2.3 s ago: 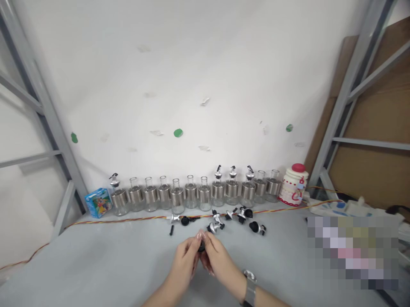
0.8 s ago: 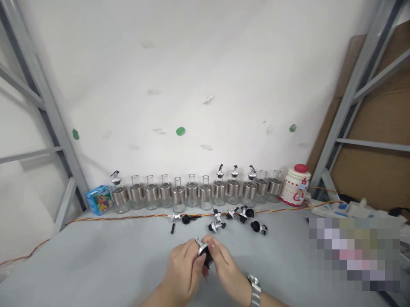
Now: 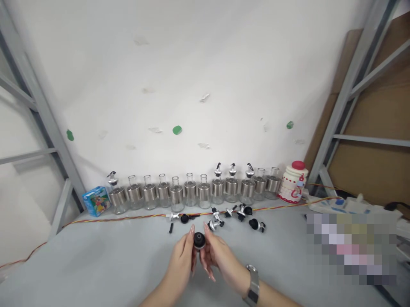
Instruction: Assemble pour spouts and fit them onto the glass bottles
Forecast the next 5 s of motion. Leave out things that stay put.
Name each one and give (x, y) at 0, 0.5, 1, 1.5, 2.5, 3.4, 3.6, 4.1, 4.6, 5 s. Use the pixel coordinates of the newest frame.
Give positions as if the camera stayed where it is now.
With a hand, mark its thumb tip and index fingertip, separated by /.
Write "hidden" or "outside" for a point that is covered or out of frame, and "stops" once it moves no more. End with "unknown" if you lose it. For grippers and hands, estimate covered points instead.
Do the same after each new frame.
silver pour spout with black stopper: (199, 240) (201, 241) (204, 244) (204, 241) (174, 220) (192, 227) (200, 233) (201, 236) (189, 233) (179, 241)
left hand: (195, 229)/(198, 252) (197, 233)/(200, 249) (203, 238)/(201, 254) (203, 237)/(201, 251) (175, 216)/(179, 219) (197, 228)/(198, 225) (205, 236)/(206, 236) (204, 236)/(207, 239) (198, 228)/(193, 241) (185, 220)/(181, 239)
right hand: (205, 224)/(201, 256) (196, 248)/(199, 251) (199, 254)/(200, 257) (199, 250)/(201, 257) (197, 216)/(192, 219) (209, 222)/(206, 219) (208, 221)/(206, 219) (204, 222)/(207, 226) (206, 216)/(201, 219) (201, 215)/(198, 216)

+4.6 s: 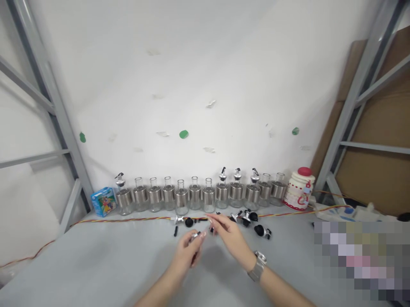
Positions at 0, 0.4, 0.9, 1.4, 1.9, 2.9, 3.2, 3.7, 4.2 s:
silver pour spout with black stopper: (195, 236) (185, 244) (188, 244) (203, 244) (202, 245) (200, 238) (204, 252) (205, 251) hidden
small black spout lever cap: (198, 220) (198, 220) (197, 221) (211, 235) (211, 232) (212, 231) (211, 247) (210, 249) hidden
left hand: (204, 232)/(199, 245) (191, 223)/(187, 242) (193, 221)/(191, 241) (213, 242)/(211, 247) (205, 235)/(211, 247) (208, 243)/(205, 238) (214, 255)/(213, 254) (211, 252)/(213, 256) (209, 245)/(214, 256)
right hand: (212, 220)/(207, 222) (206, 219)/(202, 220) (204, 220)/(199, 221) (211, 230)/(208, 231) (212, 234)/(209, 238) (217, 229)/(220, 237) (218, 244)/(220, 246) (216, 247)/(219, 247) (217, 243)/(222, 233)

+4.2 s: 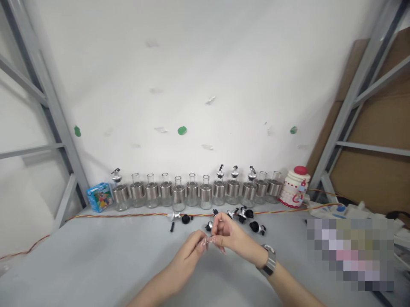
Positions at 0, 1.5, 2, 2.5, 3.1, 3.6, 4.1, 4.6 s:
silver pour spout with black stopper: hidden hidden hidden (185, 215) hidden hidden (197, 217) (197, 217)
silver pour spout body: (175, 217) (175, 217) (175, 217) (175, 216) (176, 215) (176, 216) (184, 214) (191, 223)
black rubber stopper: (185, 219) (185, 219) (185, 219) (185, 219) (185, 219) (186, 228) (201, 235) (193, 232)

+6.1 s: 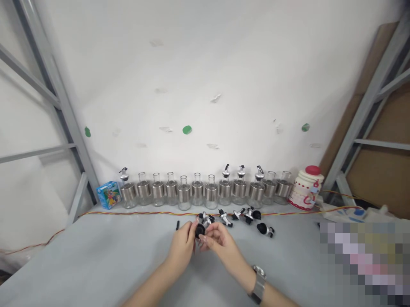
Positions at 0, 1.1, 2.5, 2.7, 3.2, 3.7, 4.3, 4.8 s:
silver pour spout body: (198, 230) (205, 229) (205, 228) stops
black rubber stopper: (201, 230) (205, 235) (207, 241) (207, 242) (207, 243) (208, 242) (207, 237) (205, 237)
left hand: (197, 222)/(197, 236) (200, 228)/(204, 240) (204, 233)/(208, 244) (203, 233)/(209, 244) (205, 233)/(209, 245) (206, 235)/(209, 247) (200, 222)/(213, 254) (205, 228)/(211, 237)
right hand: (204, 236)/(209, 232) (204, 237)/(209, 243) (207, 231)/(199, 235) (208, 231)/(200, 234) (208, 231)/(205, 242) (209, 231)/(205, 242) (212, 221)/(205, 240) (205, 231)/(204, 240)

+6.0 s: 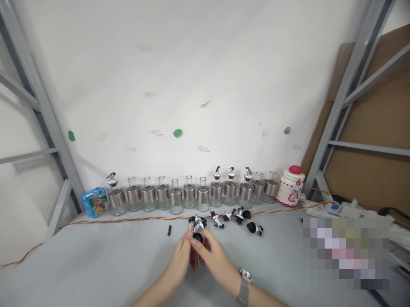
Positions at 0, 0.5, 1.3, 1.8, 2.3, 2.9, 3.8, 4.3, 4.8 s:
silver pour spout body: (198, 229) (192, 235) (160, 217) (165, 217) (166, 219) (166, 225) (199, 241) (199, 245) (197, 240)
black rubber stopper: (198, 238) (186, 241) hidden hidden hidden hidden hidden hidden hidden
left hand: (192, 225)/(203, 244) (193, 224)/(195, 234) (168, 213)/(165, 216) (171, 217)/(166, 215) (170, 219)/(168, 218) (169, 233)/(169, 228) (200, 246)/(198, 234) (202, 248)/(200, 237) (199, 242)/(197, 228)
right hand: (194, 238)/(197, 246) (194, 244)/(196, 242) (194, 220)/(188, 220) (189, 223)/(190, 226) (188, 226)/(188, 222) (194, 231)/(188, 231) (200, 232)/(205, 235) (201, 235)/(204, 238) (202, 231)/(197, 233)

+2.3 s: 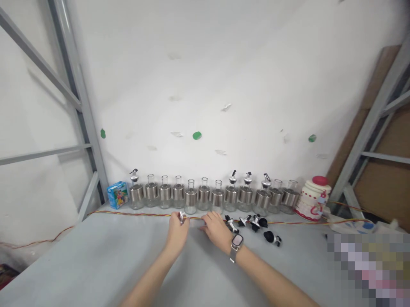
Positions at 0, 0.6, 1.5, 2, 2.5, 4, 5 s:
silver pour spout body: (182, 217) (181, 223) (215, 242) (215, 246) (213, 240) (197, 236) (204, 236)
small black spout lever cap: hidden (187, 228) hidden hidden hidden (207, 246) (221, 244)
left hand: (186, 217)/(183, 216) (184, 231)/(184, 226) (216, 248)/(215, 235) (218, 250)/(216, 238) (216, 243)/(214, 229) (204, 235)/(197, 242) (206, 223)/(207, 235)
right hand: (202, 226)/(203, 222) (208, 232)/(202, 231) (218, 233)/(221, 237) (218, 237)/(220, 239) (220, 233)/(213, 234) (211, 248)/(209, 247) (218, 233)/(220, 237)

